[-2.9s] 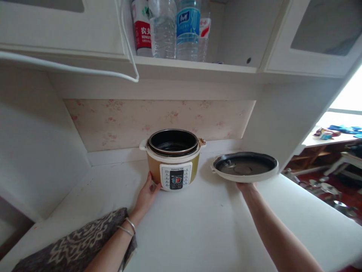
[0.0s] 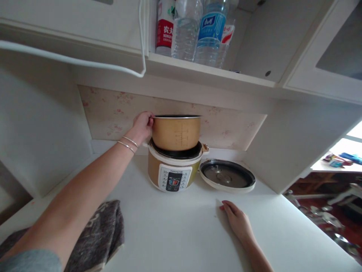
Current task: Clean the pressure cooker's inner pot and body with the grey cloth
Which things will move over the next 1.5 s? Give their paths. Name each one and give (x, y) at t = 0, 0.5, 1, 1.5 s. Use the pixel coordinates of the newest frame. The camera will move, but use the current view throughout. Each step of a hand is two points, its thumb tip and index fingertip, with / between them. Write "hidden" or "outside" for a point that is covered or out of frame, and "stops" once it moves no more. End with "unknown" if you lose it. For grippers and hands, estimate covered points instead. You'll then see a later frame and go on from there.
gold inner pot: (176, 132) (109, 126) (75, 170) (100, 168)
grey patterned cloth: (93, 238) (93, 238) (93, 238) (39, 265)
left hand: (150, 115)/(145, 112) (69, 98)/(57, 92) (66, 141)/(63, 131) (71, 158)/(70, 149)
right hand: (225, 204)/(222, 204) (223, 205)/(221, 203) (190, 217)/(188, 213) outside/(45, 257)

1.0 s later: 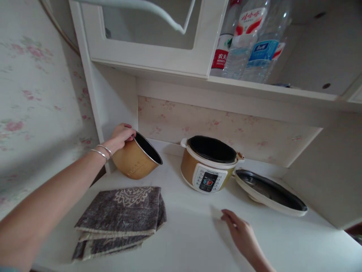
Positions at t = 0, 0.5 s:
gold inner pot: (136, 156) (149, 158)
left hand: (135, 135)/(133, 127) (135, 147)/(133, 141)
right hand: (225, 216)/(221, 213) (123, 238)/(125, 209)

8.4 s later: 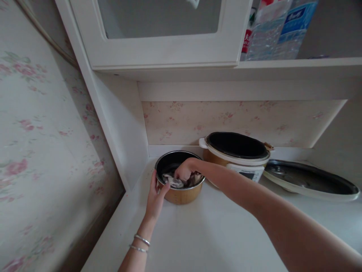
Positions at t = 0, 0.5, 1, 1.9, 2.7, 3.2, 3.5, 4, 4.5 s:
grey patterned cloth: (180, 181) (172, 160) (187, 174) (231, 216) (198, 203) (199, 203) (197, 203) stops
left hand: (167, 181)/(156, 169) (169, 182)/(158, 169) (168, 181)/(159, 169) (170, 184)/(161, 173) (168, 186)/(166, 182) (168, 181)/(168, 171) (170, 184)/(169, 179) (161, 178)/(161, 171) (169, 182)/(170, 173)

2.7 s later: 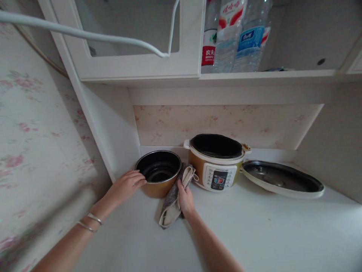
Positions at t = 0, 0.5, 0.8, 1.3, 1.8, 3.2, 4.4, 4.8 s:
grey patterned cloth: (176, 198) (176, 198) (175, 198) (175, 198) (174, 199) (176, 199) (157, 216) (192, 223)
left hand: (147, 181)/(148, 178) (147, 177)/(150, 168) (150, 180)/(151, 176) (143, 175)/(145, 169) (148, 178)/(152, 171) (145, 173)/(147, 168) (162, 198)/(161, 190) (202, 202)/(201, 205)
right hand: (179, 179)/(178, 177) (180, 181)/(179, 176) (180, 183)/(179, 177) (178, 185)/(179, 177) (178, 186)/(178, 180) (179, 186)/(179, 178) (165, 190)/(145, 198) (200, 186)/(188, 181)

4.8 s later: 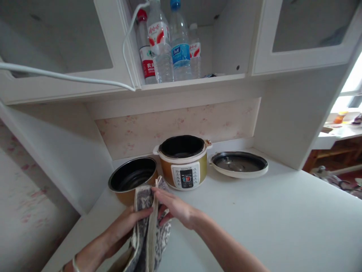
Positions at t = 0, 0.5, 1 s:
grey patterned cloth: (148, 230) (172, 241) (152, 153)
left hand: (156, 206)/(162, 209) (184, 211)/(187, 208) (150, 136)/(151, 141)
right hand: (155, 191)/(150, 188) (177, 198)/(172, 189) (187, 213)/(185, 217)

